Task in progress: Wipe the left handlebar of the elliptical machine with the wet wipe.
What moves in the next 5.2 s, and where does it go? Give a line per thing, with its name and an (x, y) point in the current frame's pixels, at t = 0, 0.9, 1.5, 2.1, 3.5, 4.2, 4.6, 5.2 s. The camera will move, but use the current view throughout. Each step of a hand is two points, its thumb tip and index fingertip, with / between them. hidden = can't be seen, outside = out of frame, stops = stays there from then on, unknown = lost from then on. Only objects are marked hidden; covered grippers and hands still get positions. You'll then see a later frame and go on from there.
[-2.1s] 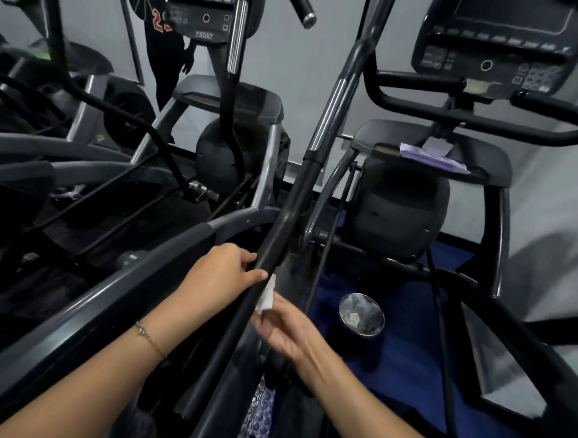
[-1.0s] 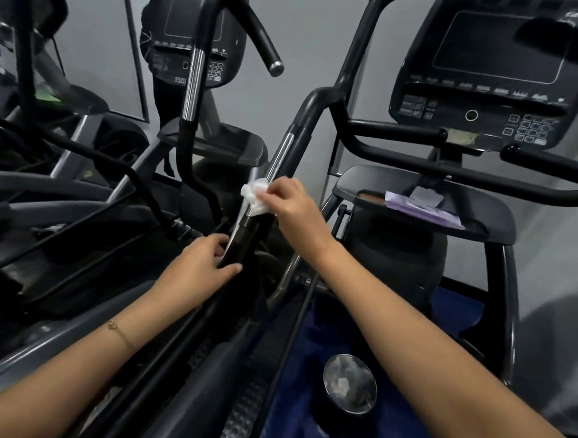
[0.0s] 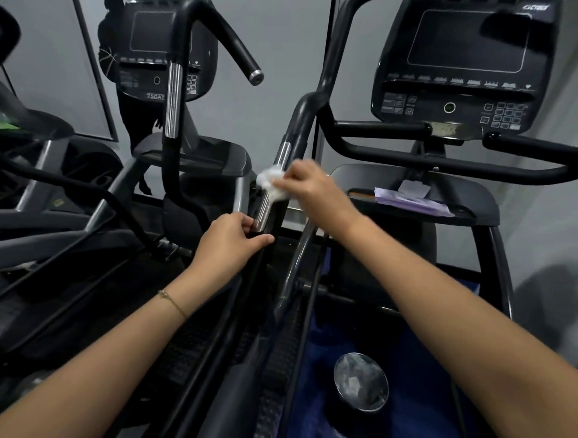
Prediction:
white wet wipe: (270, 181) (285, 145) (320, 151) (314, 121) (322, 113) (322, 102) (321, 105) (320, 115)
left hand: (273, 234)/(255, 223) (289, 190)/(270, 170) (315, 120)/(305, 106) (318, 101)/(312, 88) (322, 93)/(317, 91) stops
right hand: (292, 194)/(277, 183) (304, 158)/(286, 145) (314, 158)/(313, 146) (307, 129)/(302, 117) (318, 116)/(318, 114) (325, 111)/(321, 105) (323, 110)/(321, 106) (314, 115)/(316, 111)

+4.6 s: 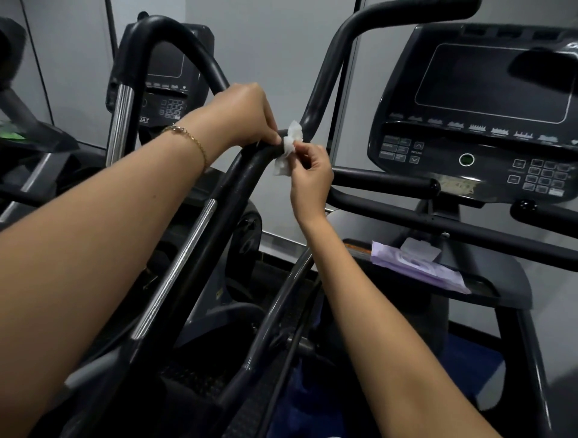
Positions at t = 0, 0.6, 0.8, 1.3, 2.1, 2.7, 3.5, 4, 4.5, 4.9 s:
white wet wipe: (289, 146) (290, 158) (281, 163) (280, 159) (293, 156) (287, 147) (244, 145) (221, 183) (202, 211) (193, 238)
left hand: (281, 137)/(279, 132) (281, 135)/(279, 130) (281, 133)/(278, 128) (281, 131)/(280, 128) (280, 132)/(278, 129) (242, 175)/(234, 162) (220, 208)/(217, 197) (206, 241)/(204, 234) (185, 284)/(185, 258) (166, 312)/(174, 279)
right hand: (291, 154)/(289, 147) (283, 158)/(284, 153) (275, 162)/(273, 160) (271, 163)/(278, 157) (288, 156)/(289, 153) (289, 152)/(287, 136) (254, 151)/(248, 143) (239, 196)/(222, 188) (224, 235)/(207, 221) (197, 254)/(198, 248)

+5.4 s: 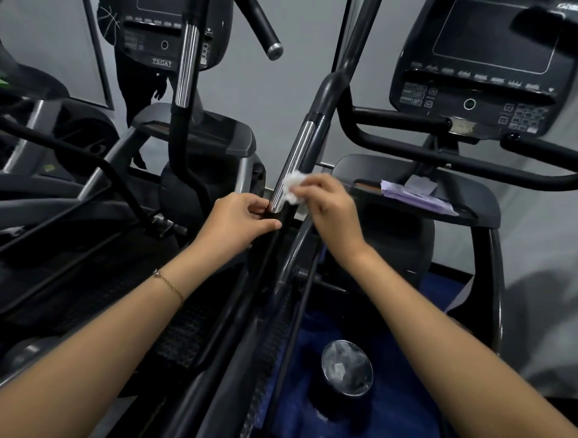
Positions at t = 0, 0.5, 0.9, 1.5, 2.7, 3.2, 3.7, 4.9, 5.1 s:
white wet wipe: (294, 185) (300, 176) (282, 209) (281, 215) (290, 218) (290, 210) (278, 218) (306, 133) (279, 201)
left hand: (280, 221)/(272, 202) (272, 229)/(263, 211) (267, 246)/(258, 225) (267, 247)/(259, 227) (265, 241)/(261, 222) (267, 243)/(261, 223) (267, 242)/(259, 219) (268, 243)/(260, 223) (269, 244)/(262, 226)
right hand: (300, 193)/(292, 190) (304, 188)/(297, 181) (290, 219)/(283, 209) (290, 222)/(284, 212) (292, 219)/(290, 207) (289, 216)/(289, 205) (287, 227)/(283, 210) (317, 127)/(313, 126) (293, 205)/(289, 193)

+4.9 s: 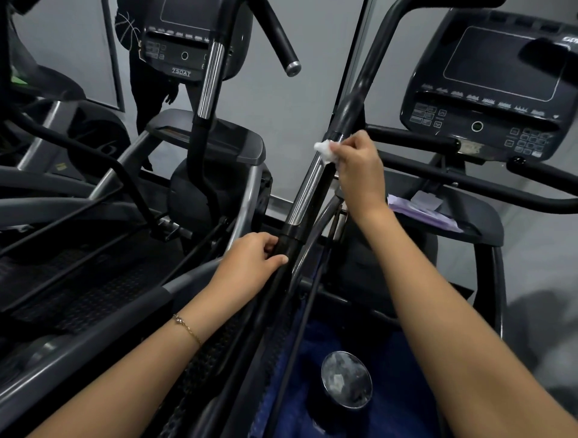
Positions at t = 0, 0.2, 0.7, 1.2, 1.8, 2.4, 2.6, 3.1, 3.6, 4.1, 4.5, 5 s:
white wet wipe: (325, 151) (298, 215) (319, 155) (295, 208) (267, 272) (275, 256) (242, 334) (229, 368) (262, 267) (305, 206) (310, 199) (326, 175)
left hand: (286, 254)/(277, 234) (287, 255)/(279, 237) (287, 255)/(279, 236) (282, 260)/(276, 244) (262, 301)/(258, 284) (239, 340)/(239, 321) (225, 364)/(231, 340) (224, 364)/(232, 342) (266, 275)/(267, 273) (306, 224)/(306, 213) (306, 195)/(301, 185) (321, 168)/(319, 166)
right hand: (337, 146)/(332, 145) (312, 219)/(308, 207) (328, 156)/(326, 156) (311, 218)/(303, 205) (280, 282)/(275, 273) (277, 259)/(293, 261) (247, 342)/(247, 329) (230, 385)/(224, 367) (278, 266)/(270, 256) (343, 207)/(323, 177) (350, 198)/(326, 175) (375, 136)/(354, 99)

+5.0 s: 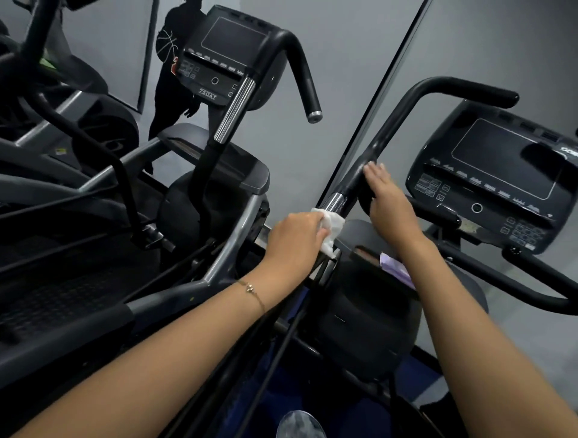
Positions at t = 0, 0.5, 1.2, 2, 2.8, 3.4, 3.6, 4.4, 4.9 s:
white wet wipe: (331, 228) (334, 223) (365, 187) (376, 165) (424, 187) (375, 184) (378, 189) (415, 197) (410, 199)
left hand: (327, 220)/(325, 217) (330, 218)/(319, 208) (357, 191)/(353, 181) (376, 153)/(369, 158) (401, 185)/(402, 180) (383, 157)/(379, 154) stops
right hand: (384, 199)/(371, 160) (380, 197)/(364, 165) (384, 204)/(366, 167) (388, 204)/(387, 173) (431, 187)/(426, 175) (378, 189)/(377, 192) (386, 205)/(382, 202) (428, 207)/(424, 206) (421, 201)/(412, 194)

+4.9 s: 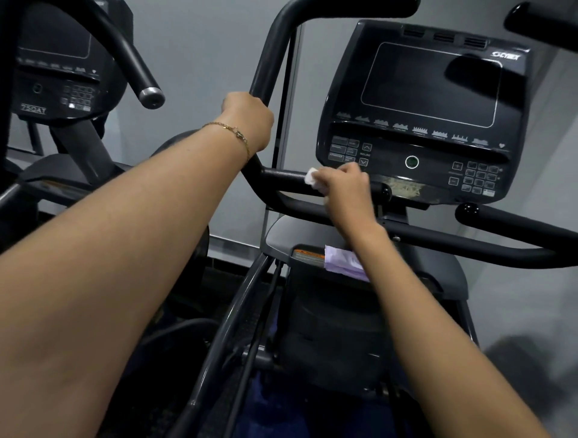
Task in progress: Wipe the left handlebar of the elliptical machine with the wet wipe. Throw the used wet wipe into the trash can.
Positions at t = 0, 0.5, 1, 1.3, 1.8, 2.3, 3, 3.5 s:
white wet wipe: (314, 179) (357, 179) (317, 174) (347, 222) (354, 207) (275, 195) (425, 233) (453, 398)
left hand: (245, 125)/(246, 127) (243, 123)/(245, 130) (249, 132)/(249, 133) (250, 137)/(250, 136) (247, 131)/(246, 132) (251, 134)/(250, 125) (339, 186)/(329, 177) (445, 382)/(453, 355)
right hand: (328, 178)/(316, 171) (366, 174)/(364, 172) (327, 187)/(323, 185) (346, 229)/(349, 223) (351, 205)/(355, 204) (275, 193)/(277, 194) (426, 242)/(434, 229) (468, 395)/(466, 387)

